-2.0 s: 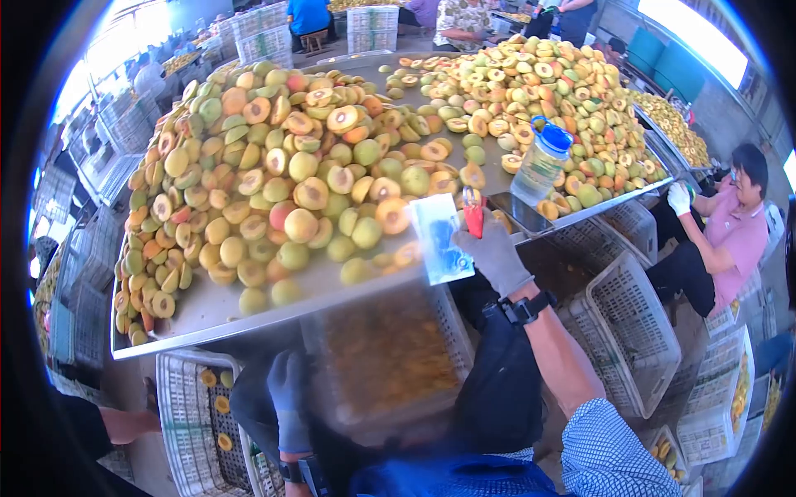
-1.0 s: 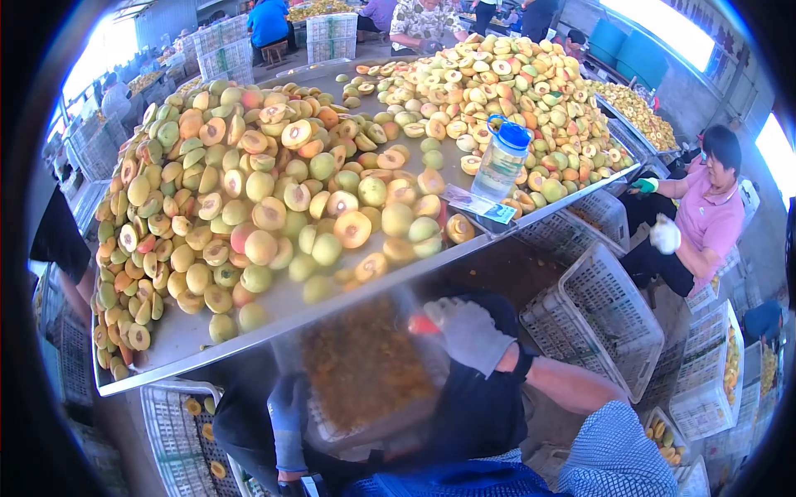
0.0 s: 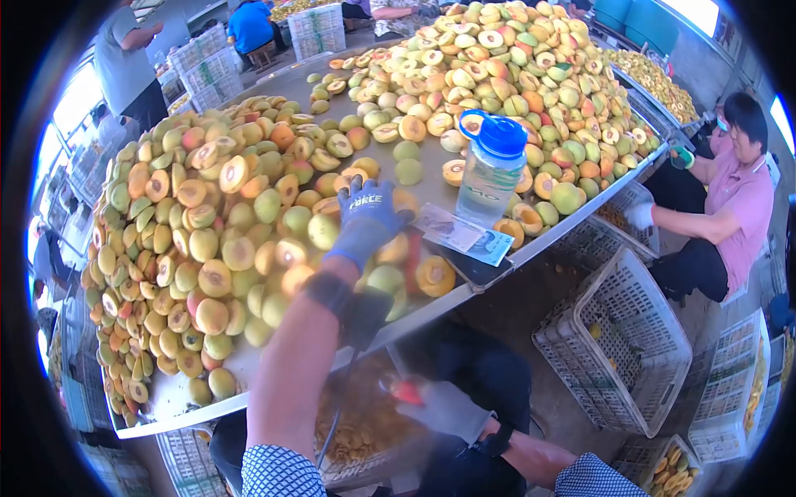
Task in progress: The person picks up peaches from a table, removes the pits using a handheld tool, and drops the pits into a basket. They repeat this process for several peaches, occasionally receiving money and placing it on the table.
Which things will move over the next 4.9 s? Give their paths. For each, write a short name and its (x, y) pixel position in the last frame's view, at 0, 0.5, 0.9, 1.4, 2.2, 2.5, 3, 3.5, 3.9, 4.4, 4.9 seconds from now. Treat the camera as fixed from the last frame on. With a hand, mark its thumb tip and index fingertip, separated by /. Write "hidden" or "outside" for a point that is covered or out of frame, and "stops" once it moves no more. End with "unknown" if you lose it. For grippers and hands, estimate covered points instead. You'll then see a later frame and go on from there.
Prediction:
red-handled pitting tool: (405, 391) (420, 374) (349, 431) (308, 457) (325, 440) (313, 456) (319, 445) (315, 454) (312, 449) (318, 444) (322, 443)
yellow peach half: (402, 203) (301, 301) (317, 420) (289, 442) (279, 437) (290, 443) (295, 434) stops
left hand: (405, 212)/(388, 190) (302, 306)/(290, 274) (293, 423)/(291, 404) (261, 437)/(274, 426) (277, 431)/(279, 423) (269, 435)/(284, 427) (275, 428)/(285, 421) (287, 423)/(294, 420) (273, 430)/(291, 417) (274, 426)/(290, 415) (289, 425)/(295, 417)
right hand: (402, 406)/(407, 387) (394, 389)/(400, 369) (342, 443)/(353, 416) (301, 471)/(312, 453) (319, 453)/(328, 448) (310, 466)/(314, 456) (317, 454)/(322, 449) (305, 461)/(315, 461) (313, 450)/(318, 467) (312, 454)/(325, 456) (318, 451)/(324, 448)

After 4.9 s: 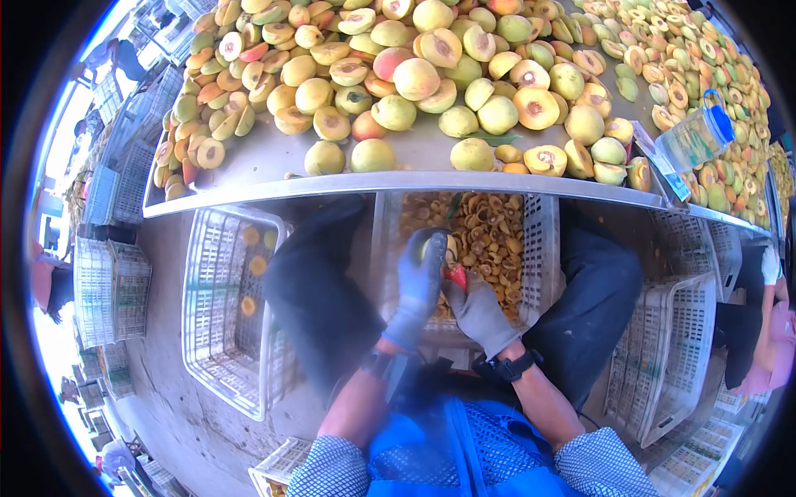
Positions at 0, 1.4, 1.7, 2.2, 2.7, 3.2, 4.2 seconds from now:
red-handled pitting tool: (456, 276) (446, 280) stops
right hand: (451, 283)/(451, 283) (436, 282)/(425, 301) (427, 287)/(424, 299) (435, 282)/(434, 306) (435, 283)/(428, 309) (438, 278)/(431, 306) (437, 289)/(431, 314)

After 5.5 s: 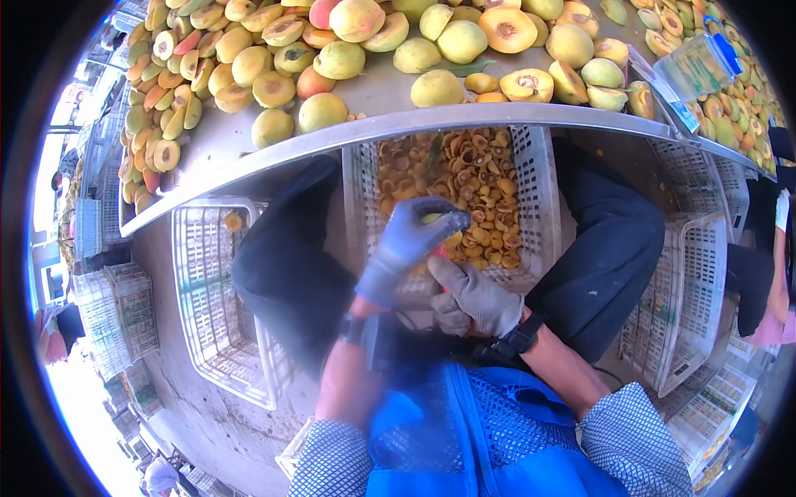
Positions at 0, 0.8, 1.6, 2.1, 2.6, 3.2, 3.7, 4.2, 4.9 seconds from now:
red-handled pitting tool: (439, 252) (436, 250) (444, 261) (441, 248) (467, 230) (428, 266) (434, 260) (448, 261) (460, 219)
yellow peach half: (443, 229) (443, 221) (462, 233) (442, 216) (419, 213) hidden hidden hidden (245, 275)
left hand: (457, 218)/(456, 214) (427, 190)/(441, 198) (437, 206)/(455, 211) (414, 189)/(422, 193) (355, 193)/(400, 181) (322, 287)/(316, 236) (427, 236)/(434, 225) (408, 221)/(434, 214) (349, 153)/(343, 134)
right hand: (433, 258)/(437, 290) (423, 256)/(428, 284) (449, 259)/(451, 295) (428, 257)/(436, 266) (456, 239)/(451, 260) (434, 271)/(433, 290) (450, 256)/(437, 286) (463, 249)/(461, 297) (461, 224)/(453, 252)

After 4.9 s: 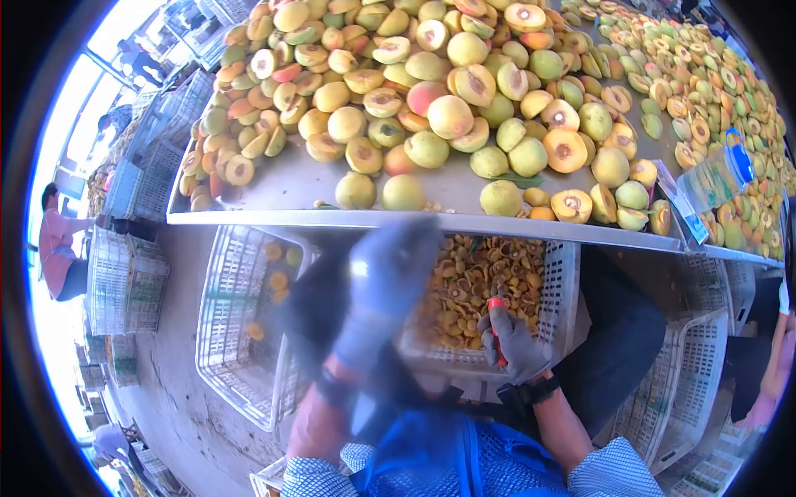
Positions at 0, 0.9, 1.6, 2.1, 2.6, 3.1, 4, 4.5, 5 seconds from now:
red-handled pitting tool: (496, 306) (470, 321) (452, 321) (453, 341) (504, 309) (477, 309) (450, 298) (446, 302) (447, 309)
yellow-green peach half: (403, 193) (426, 278) (450, 285) (466, 291) hidden hidden (276, 318) stops
yellow-green peach half: (356, 191) (356, 191) (356, 191) (356, 191) (356, 191) (378, 214) (437, 273) (433, 273) (441, 281)
left hand: (432, 240)/(430, 223) (375, 270)/(417, 259) (431, 280)/(450, 279) (454, 292)/(478, 300) (315, 266)/(308, 256) (372, 196)/(341, 177) (421, 266)/(442, 252) (426, 267)/(434, 252) (426, 255)/(446, 266)
right hand: (497, 310)/(484, 331) (467, 332)/(470, 325) (443, 331)/(444, 321) (464, 337)/(446, 364) (509, 307)/(491, 332) (476, 315)/(467, 337) (444, 312)/(440, 307) (442, 311)/(435, 321) (433, 328)/(439, 312)

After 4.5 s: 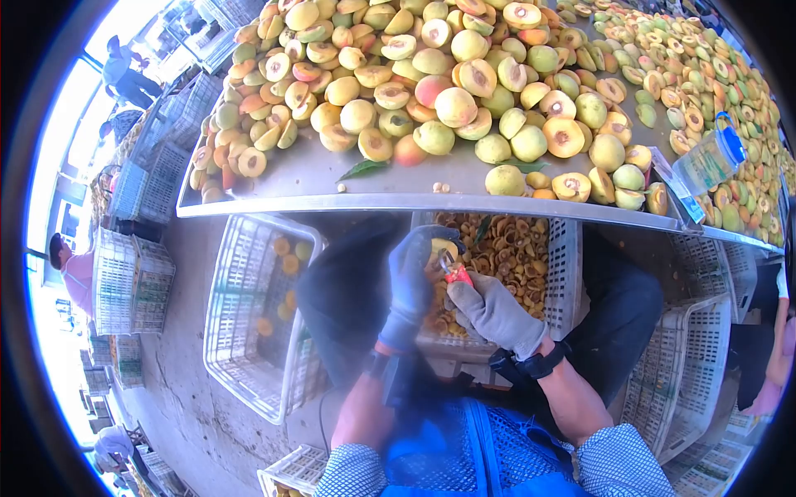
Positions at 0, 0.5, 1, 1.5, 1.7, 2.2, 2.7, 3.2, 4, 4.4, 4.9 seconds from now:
red-handled pitting tool: (456, 276) (457, 286) (464, 289) (460, 298) (461, 292) (461, 290) (463, 301) (463, 319) (456, 320) (486, 246) (462, 271)
yellow-green peach half: (443, 252) (451, 262) (461, 263) (463, 276) (460, 270) (465, 273) (471, 275) (492, 279) (447, 274) (371, 288) (293, 301)
yellow peach half: (374, 144) (374, 144) (374, 144) (374, 144) (374, 144) (374, 144) (374, 144) (374, 144) (374, 144) (374, 144) (398, 197)
left hand: (437, 243)/(444, 229) (436, 233)/(456, 244) (454, 246)/(471, 253) (459, 250)/(471, 261) (456, 248)/(464, 252) (464, 249)/(472, 255) (471, 254)/(479, 260) (482, 268)/(490, 275) (387, 242)/(440, 259) (273, 225)/(257, 209) (369, 149)/(350, 131)
right hand: (454, 283)/(447, 296) (445, 303)/(449, 290) (457, 297)/(453, 312) (452, 306)/(448, 322) (452, 297)/(447, 319) (456, 296)/(451, 325) (475, 304)/(467, 328) (466, 311)/(456, 339) (469, 286)/(455, 318) (487, 247)/(479, 273) (468, 272)/(460, 292)

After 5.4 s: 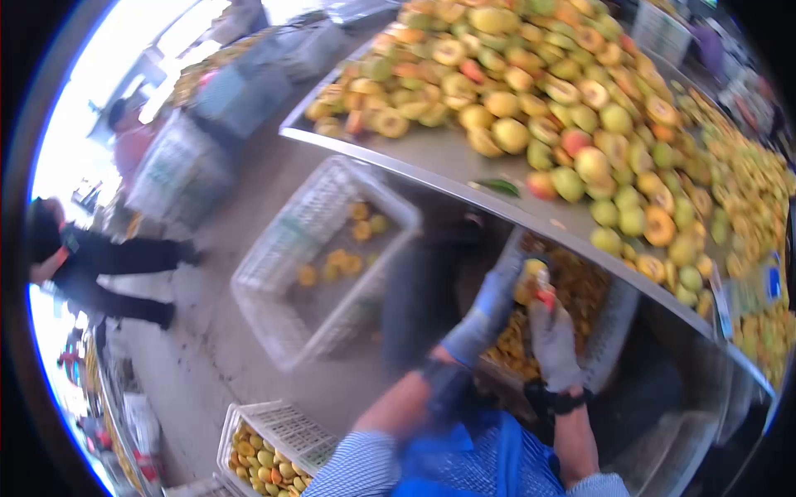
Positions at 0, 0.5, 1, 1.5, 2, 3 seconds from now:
red-handled pitting tool: (545, 294) (534, 302) (532, 308) (522, 313) (511, 320) (558, 343)
yellow peach half: (532, 278) (534, 276) (538, 285) (529, 287) (518, 291) (570, 317)
left hand: (520, 261)/(537, 260) (528, 258)/(541, 261) (538, 266)/(546, 278) (526, 259)/(528, 274) (527, 271)/(534, 285) (582, 292)/(582, 318)
right hand: (538, 306)/(533, 304) (526, 307)/(529, 305) (522, 314)/(516, 330) (531, 296)/(513, 313) (521, 319)/(500, 346) (565, 349)/(547, 357)

